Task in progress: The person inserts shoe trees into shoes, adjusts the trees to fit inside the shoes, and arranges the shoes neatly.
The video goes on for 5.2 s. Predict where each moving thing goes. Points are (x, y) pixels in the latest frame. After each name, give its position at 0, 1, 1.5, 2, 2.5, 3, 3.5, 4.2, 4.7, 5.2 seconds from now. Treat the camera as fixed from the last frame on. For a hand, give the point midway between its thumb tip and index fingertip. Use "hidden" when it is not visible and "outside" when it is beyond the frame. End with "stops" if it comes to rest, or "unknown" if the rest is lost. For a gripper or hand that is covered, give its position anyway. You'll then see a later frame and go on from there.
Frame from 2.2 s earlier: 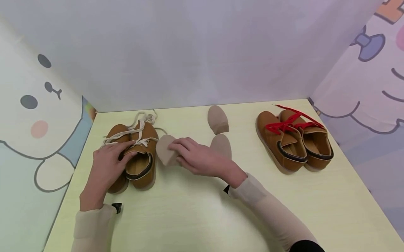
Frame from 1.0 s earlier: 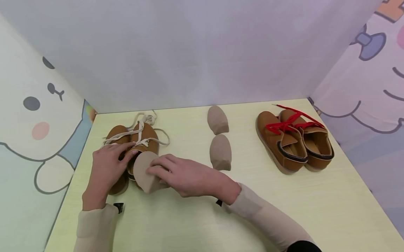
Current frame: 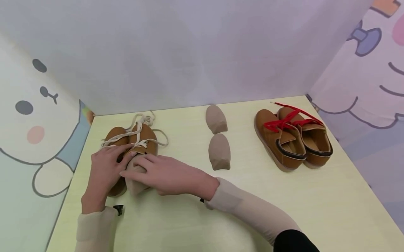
beige shoe tree: (137, 175) (137, 173) (136, 173) (137, 172) (137, 169) (137, 166) (138, 164) stops
left hand: (130, 151) (120, 157) (126, 173) (124, 170) (127, 168) (128, 167) (128, 164) (127, 173) stops
right hand: (135, 177) (136, 161) (135, 162) (136, 160) stops

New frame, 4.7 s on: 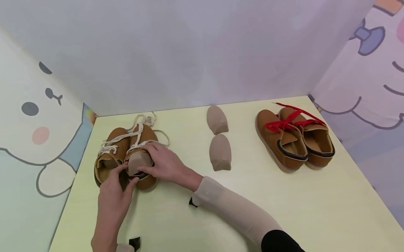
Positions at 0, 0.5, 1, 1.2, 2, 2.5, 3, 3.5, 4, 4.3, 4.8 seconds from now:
left hand: (128, 173) (130, 174) (132, 174) (132, 174) (131, 169) (130, 167) (127, 158) (129, 153) (128, 157) stops
right hand: (137, 160) (137, 159) (140, 156) (141, 156) (142, 154) (143, 153) (144, 152) (141, 152) (142, 152) (143, 151) (145, 152)

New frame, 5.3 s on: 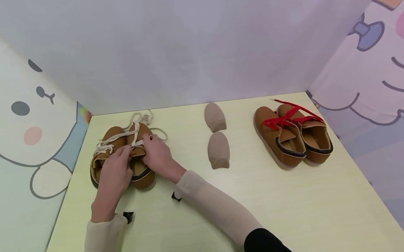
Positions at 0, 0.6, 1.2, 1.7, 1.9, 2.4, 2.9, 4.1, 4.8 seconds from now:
beige shoe tree: (218, 150) (218, 150) (218, 150) (218, 150) (218, 150) (218, 150) (218, 148) (245, 146) (279, 145)
left hand: (127, 158) (131, 154) (141, 155) (143, 158) (143, 158) (143, 158) (143, 157) (200, 149) (238, 139)
right hand: (142, 150) (142, 148) (162, 148) (183, 150) (192, 152) (205, 154) (217, 157) (252, 152) (290, 152)

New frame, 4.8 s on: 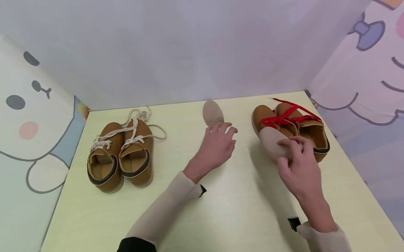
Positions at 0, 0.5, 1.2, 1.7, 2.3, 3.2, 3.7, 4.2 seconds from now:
beige shoe tree: (275, 144) (292, 145) (304, 152) (306, 152) (302, 151) (298, 149) (293, 144) (290, 141)
left hand: (235, 137) (260, 137) (285, 134) (289, 132) stops
right hand: (286, 151) (304, 152) (314, 161) (321, 161) (316, 158) (310, 155) (301, 149) (296, 140)

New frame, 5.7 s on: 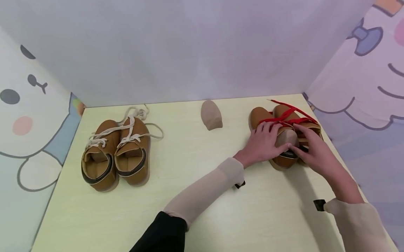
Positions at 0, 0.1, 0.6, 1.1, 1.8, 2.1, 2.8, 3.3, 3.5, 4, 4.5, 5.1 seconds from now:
left hand: (288, 136) (289, 136) (285, 135) (281, 133) (285, 134) (285, 135) (277, 132) stops
right hand: (294, 138) (294, 138) (289, 137) (286, 132) (284, 127) (282, 127) (283, 128) (286, 129) stops

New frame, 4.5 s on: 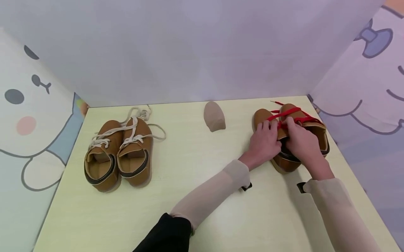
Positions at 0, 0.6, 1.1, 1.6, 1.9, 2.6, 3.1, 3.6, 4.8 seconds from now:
beige shoe tree: (214, 116) (214, 116) (214, 116) (214, 116) (214, 116) (213, 115) (215, 115) (229, 112) (271, 121)
left hand: (279, 133) (280, 134) (273, 138) (258, 144) (250, 137) (226, 120) (225, 121) (236, 121) (281, 131)
right hand: (288, 131) (290, 131) (276, 121) (256, 120) (247, 119) (254, 122) (275, 120) (299, 120) (318, 124)

